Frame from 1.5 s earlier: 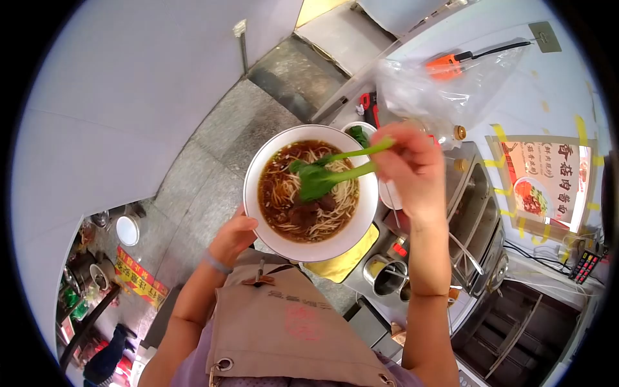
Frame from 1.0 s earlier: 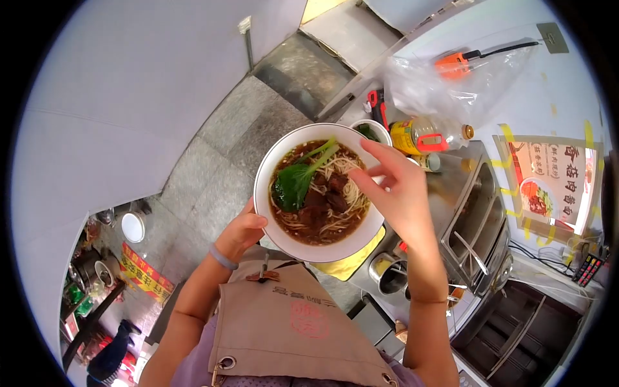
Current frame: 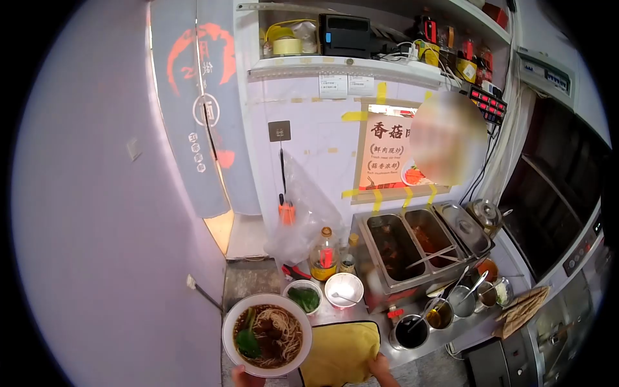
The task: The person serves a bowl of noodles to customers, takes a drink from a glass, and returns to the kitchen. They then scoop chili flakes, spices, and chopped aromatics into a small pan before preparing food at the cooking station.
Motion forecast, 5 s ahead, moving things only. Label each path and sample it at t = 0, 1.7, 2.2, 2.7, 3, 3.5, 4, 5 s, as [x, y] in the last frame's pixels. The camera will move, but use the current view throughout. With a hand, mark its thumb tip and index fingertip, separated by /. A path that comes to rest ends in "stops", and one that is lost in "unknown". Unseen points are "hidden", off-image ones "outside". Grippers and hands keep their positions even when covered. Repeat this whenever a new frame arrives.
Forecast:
white bowl of beef noodles: [267, 336] hidden [174, 266] [174, 254] [174, 250] [176, 245] [181, 243] [183, 250]
green bok choy leaf: [248, 339] hidden [160, 267] [159, 257] [159, 252] [162, 247] [166, 245] [166, 250]
black and silver pen: hidden hidden hidden [248, 193] [297, 86] [314, 79] [319, 79] [188, 290]

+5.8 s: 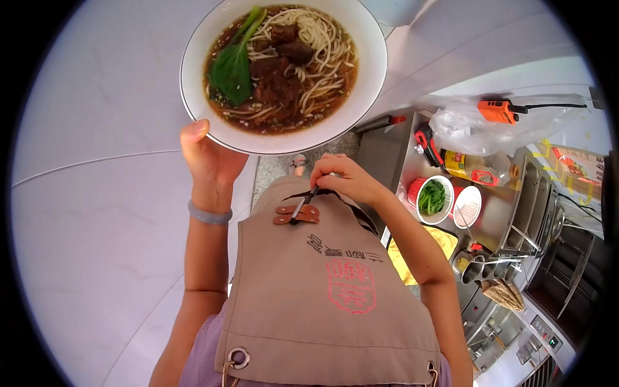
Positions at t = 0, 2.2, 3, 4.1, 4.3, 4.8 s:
white bowl of beef noodles: [283, 70] [465, 318] [515, 294] [512, 299] [512, 302] [503, 305]
green bok choy leaf: [233, 66] [461, 326] [514, 305] [511, 311] [510, 312] [499, 313]
left hand: [200, 116]/[233, 79] [442, 352]/[452, 321] [507, 331]/[505, 307] [506, 332]/[503, 310] [506, 330]/[504, 314] [490, 335]/[491, 314]
right hand: [320, 180]/[317, 185] [445, 337]/[442, 331] [527, 234]/[528, 230] [524, 225]/[521, 224] [525, 226]/[522, 225] [544, 265]/[544, 259]

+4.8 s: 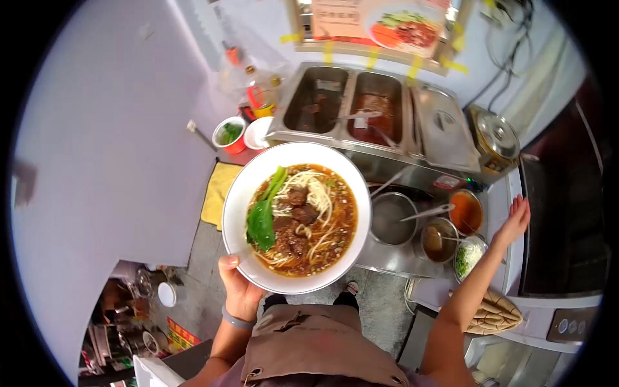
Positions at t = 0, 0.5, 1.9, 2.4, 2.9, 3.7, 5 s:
white bowl of beef noodles: [297, 218] [164, 195] [158, 115] [194, 42] [201, 23] outside outside
green bok choy leaf: [263, 217] [149, 194] [146, 121] [185, 46] [194, 25] outside outside
blue printed door curtain: [117, 70] [117, 70] [246, 19] hidden hidden hidden hidden
left hand: [234, 254]/[255, 225] [137, 218]/[157, 203] [136, 142]/[152, 132] [180, 53]/[189, 53] [188, 27]/[193, 29] outside outside
right hand: [522, 200]/[520, 195] [286, 198]/[284, 187] [224, 12]/[239, 12] [218, 4]/[223, 4] [230, 18]/[230, 20] [282, 16]/[287, 17] outside

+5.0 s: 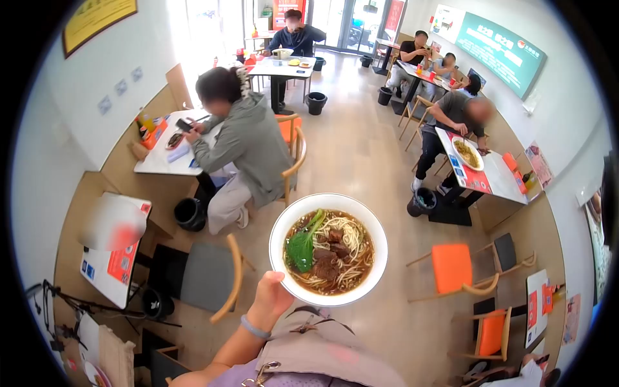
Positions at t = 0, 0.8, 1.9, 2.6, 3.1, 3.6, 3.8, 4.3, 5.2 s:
white bowl of beef noodles: [328, 250] [384, 70] [429, 69] [444, 82] [445, 82] [445, 81] [445, 81] hidden hidden
green bok choy leaf: [302, 247] [377, 64] [426, 65] [441, 78] [442, 79] [442, 79] [442, 79] hidden hidden
left hand: [281, 273]/[299, 251] [371, 67]/[374, 70] [422, 66]/[423, 70] [438, 80]/[439, 82] [440, 80]/[440, 82] [441, 72]/[442, 75] [440, 72]/[441, 74] [406, 77]/[404, 78] [406, 198]/[408, 200]
right hand: [388, 366]/[390, 370] [405, 76]/[400, 77] [438, 73]/[438, 75] [453, 86]/[451, 88] [454, 87]/[450, 88] [444, 68]/[445, 69] [432, 67]/[431, 67] [405, 69]/[399, 66] [323, 198]/[315, 203]

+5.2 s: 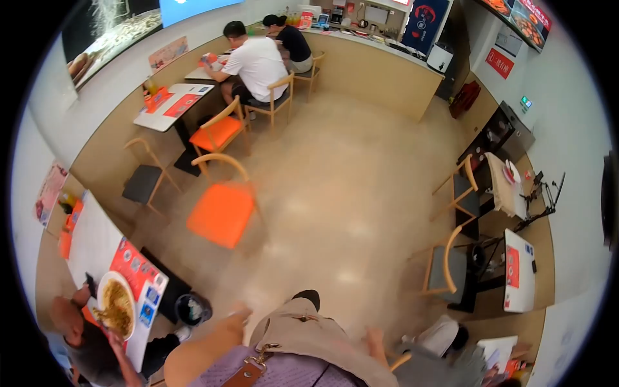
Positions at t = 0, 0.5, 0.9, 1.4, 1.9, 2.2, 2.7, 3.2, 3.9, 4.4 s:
left hand: [250, 308]/[245, 307] [366, 167]/[362, 169] [393, 143]/[389, 148] [434, 112]/[435, 115] [430, 115]/[428, 116] [437, 96]/[435, 98] [436, 69]/[437, 69] [415, 52]/[416, 53] [386, 46]/[387, 47] [381, 45]/[382, 45]
right hand: [361, 326]/[368, 323] [409, 246]/[408, 250] [434, 197]/[434, 199] [463, 162]/[463, 164] [473, 116]/[473, 116] [473, 121]/[475, 124] [453, 87]/[455, 89] [409, 45]/[409, 45] [374, 32]/[378, 33] [372, 32]/[377, 32]

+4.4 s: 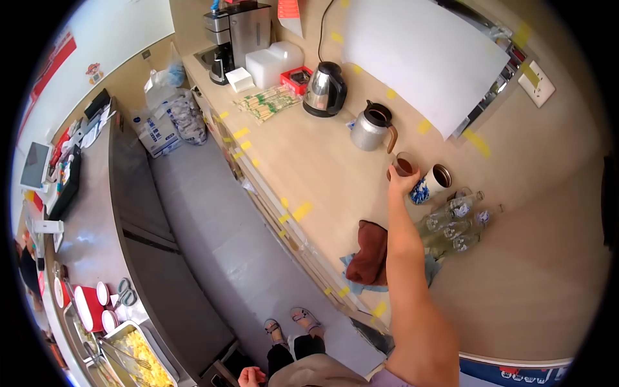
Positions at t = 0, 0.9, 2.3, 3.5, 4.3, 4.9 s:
ribbed drinking glass: [404, 165] [325, 313] hidden hidden hidden hidden
left hand: [252, 369]/[258, 370] [236, 344]/[241, 348] [231, 351]/[233, 352] [228, 343]/[229, 343] [226, 338]/[227, 338] [224, 337]/[226, 337]
right hand: [390, 163]/[419, 165] [301, 364]/[375, 245] unknown

